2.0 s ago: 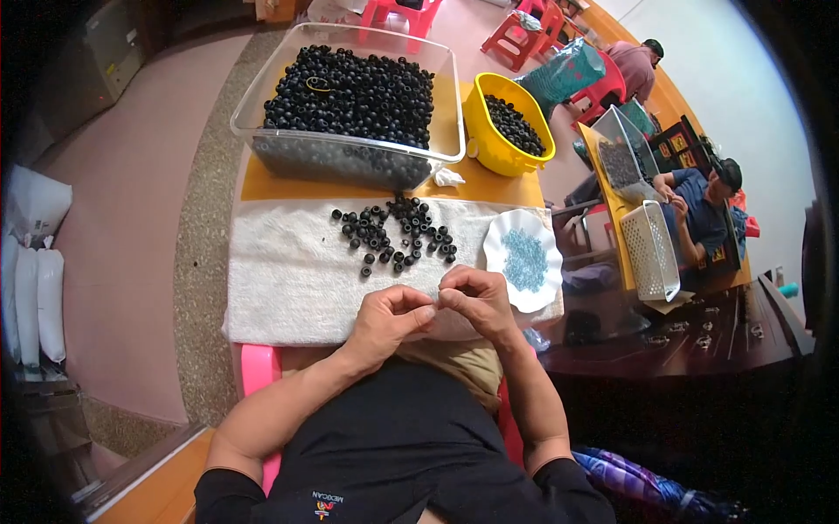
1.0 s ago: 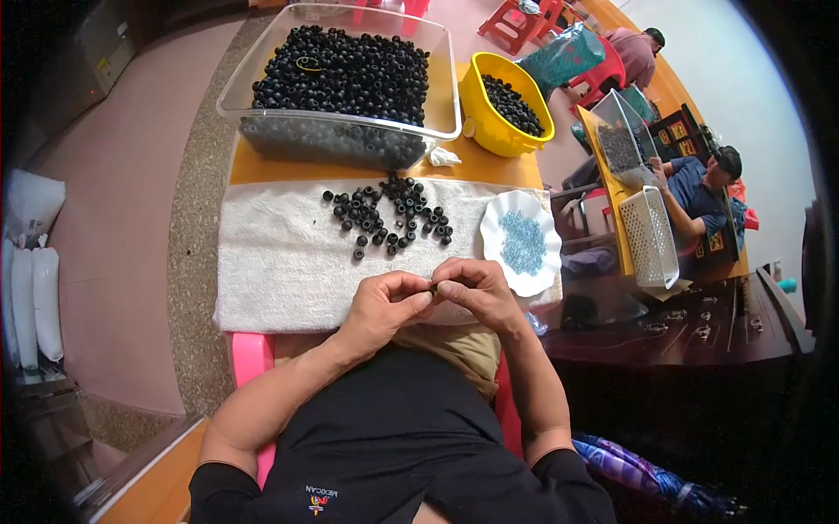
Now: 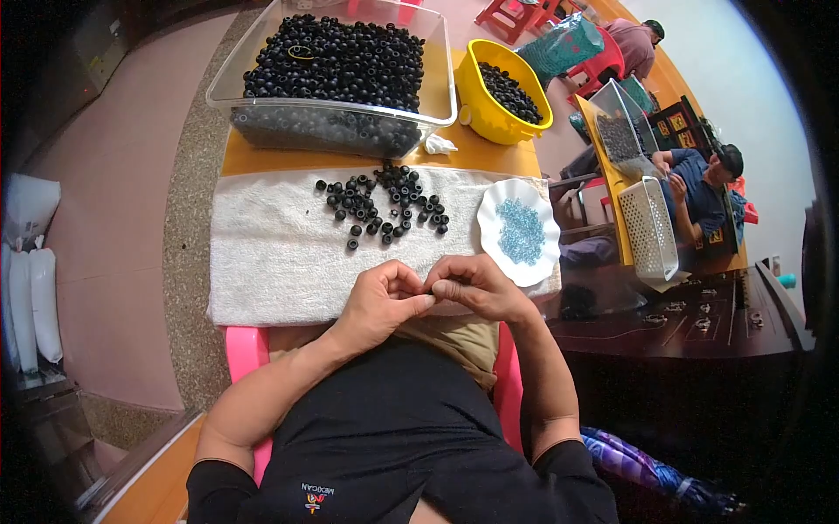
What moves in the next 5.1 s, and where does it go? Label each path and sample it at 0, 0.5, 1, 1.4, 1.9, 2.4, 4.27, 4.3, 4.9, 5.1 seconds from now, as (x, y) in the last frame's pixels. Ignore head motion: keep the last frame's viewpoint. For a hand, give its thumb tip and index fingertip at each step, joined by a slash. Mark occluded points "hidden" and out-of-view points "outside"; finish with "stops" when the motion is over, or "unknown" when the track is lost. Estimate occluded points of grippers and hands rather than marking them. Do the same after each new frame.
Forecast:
left hand: (428, 298)/(421, 287) (426, 293)/(418, 284) (427, 294)/(420, 285) (425, 292)/(419, 283) (426, 291)/(421, 282) (419, 280)/(425, 277) (420, 280)/(423, 286) (417, 279)/(421, 286) (425, 262)/(428, 276) (413, 253)/(417, 268)
right hand: (435, 290)/(432, 292) (435, 287)/(431, 280) (438, 286)/(435, 277) (444, 301)/(441, 267) (431, 298)/(438, 272) (437, 293)/(451, 262) (431, 290)/(436, 263) (428, 290)/(432, 264) (441, 272)/(444, 254) (438, 263)/(436, 251)

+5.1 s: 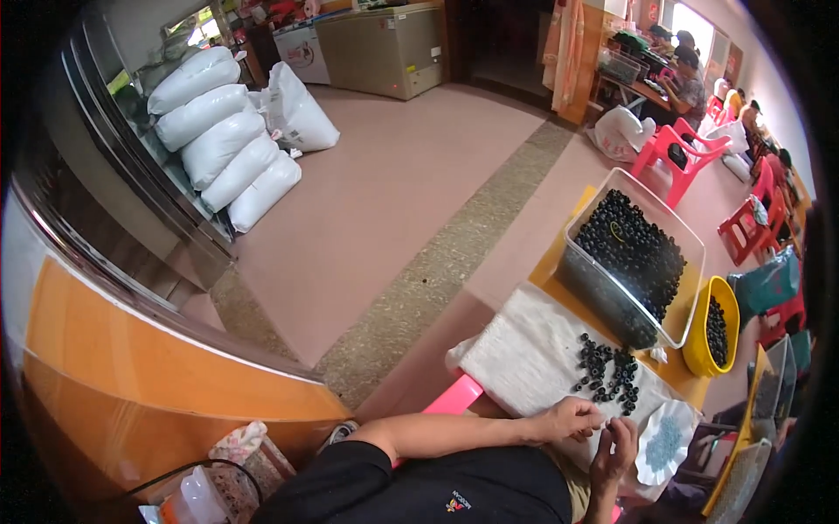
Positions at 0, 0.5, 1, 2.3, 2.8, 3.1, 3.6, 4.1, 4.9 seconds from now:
black plastic bead: hidden hidden (534, 382) (706, 378) (727, 347) (738, 330) hidden hidden hidden
black plastic bead: (612, 394) (612, 394) (612, 394) (612, 394) (612, 394) (612, 394) (612, 394) (608, 396) (599, 413)
left hand: (603, 415)/(595, 426) (598, 423)/(595, 428) (591, 429)/(589, 430) (580, 427)/(582, 430) (580, 429)/(582, 431) stops
right hand: (609, 431)/(615, 422) (611, 428)/(615, 421) (533, 401)/(541, 369) (700, 384)/(711, 373) (721, 352)/(731, 341) (734, 334)/(742, 327) (715, 347)/(720, 341) (610, 409)/(613, 396) (606, 416)/(606, 410)

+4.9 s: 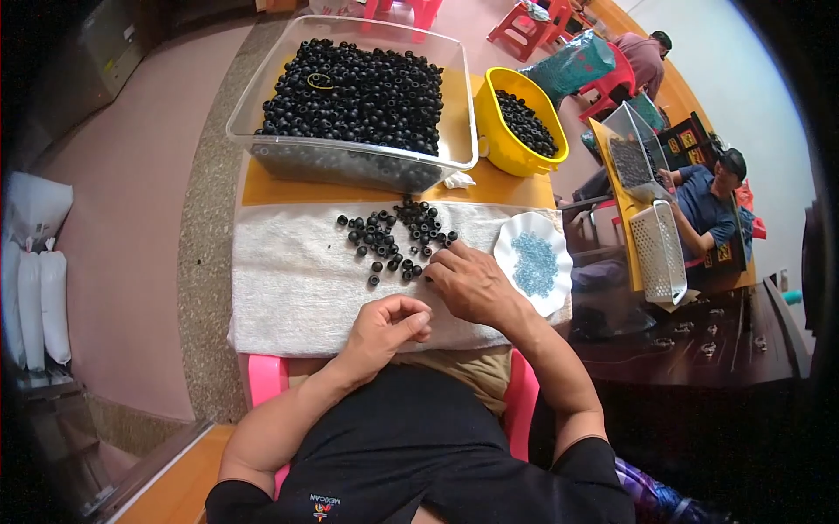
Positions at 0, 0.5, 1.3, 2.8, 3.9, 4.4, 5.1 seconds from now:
black plastic bead: (424, 292) (424, 310) (419, 308) (423, 310) (424, 315) hidden hidden
tiny translucent blue piece: hidden hidden hidden hidden (525, 260) (518, 291) (524, 291)
left hand: (423, 316)/(427, 313) (420, 312)/(421, 303) (418, 314)/(417, 300) (419, 316)/(420, 304) (421, 321)/(424, 310) (489, 292)/(485, 297) (525, 290)/(521, 299)
right hand: (439, 282)/(435, 276) (432, 317)/(430, 303) (490, 302)/(494, 293) (527, 263)/(527, 251) (529, 271)/(528, 262) (526, 288)/(526, 281) (524, 302)/(529, 294)

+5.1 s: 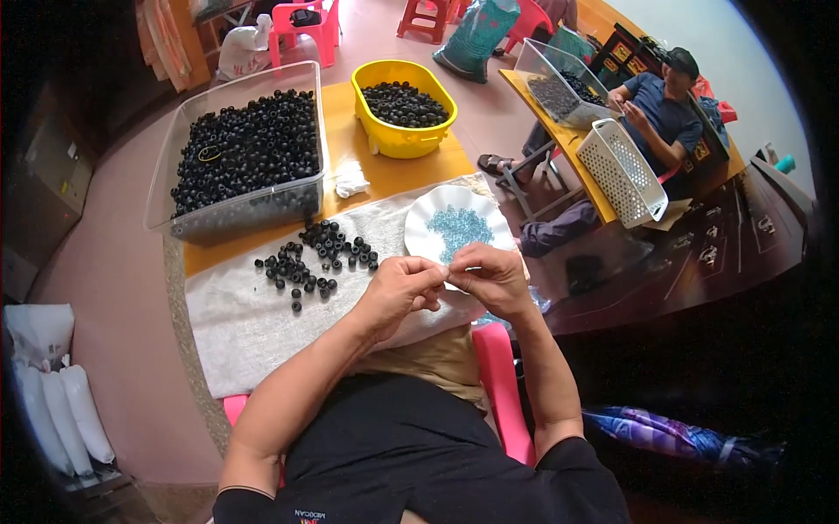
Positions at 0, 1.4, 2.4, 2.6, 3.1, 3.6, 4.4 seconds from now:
black plastic bead: hidden hidden hidden hidden (418, 301) (414, 320) (404, 318)
tiny translucent blue piece: (446, 270) (451, 263) (466, 261) (470, 260) (443, 292) hidden hidden
left hand: (444, 269)/(446, 279) (451, 266)/(452, 270) (449, 261)/(444, 264) (449, 260)/(443, 260) (417, 307)/(420, 296) (410, 326)/(406, 314) (405, 327)/(399, 319)
right hand: (453, 280)/(453, 271) (460, 262)/(453, 259) (470, 257)/(468, 251) (479, 253)/(475, 248) (453, 285)/(449, 282) (419, 314)/(421, 317) (411, 316)/(412, 320)

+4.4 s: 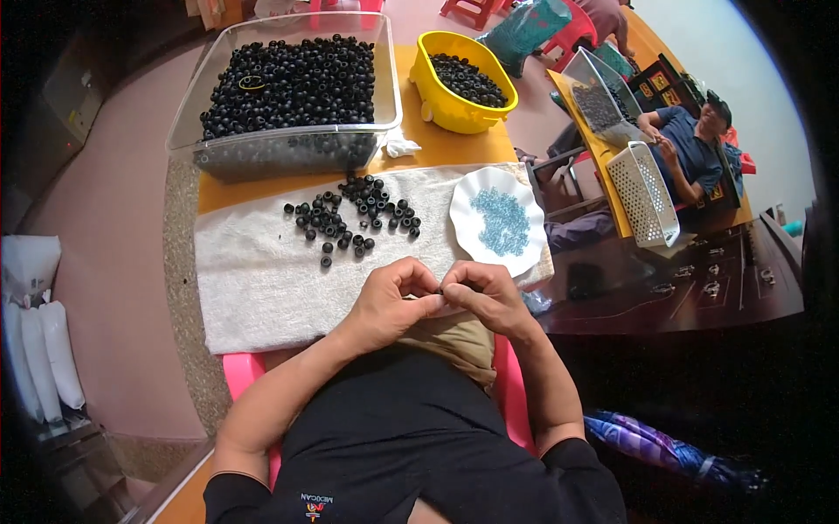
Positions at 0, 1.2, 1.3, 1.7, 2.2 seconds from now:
black plastic bead: (440, 291) (407, 287) (408, 287) (406, 286) (403, 282)
left hand: (442, 300)/(436, 292) (406, 293)/(400, 286) (407, 294)/(400, 287) (407, 293)/(398, 286) (402, 287)/(397, 278)
right hand: (447, 290)/(446, 294) (396, 240)/(390, 231) (381, 235)/(374, 229) (380, 230)/(370, 225) (409, 258)/(397, 249)

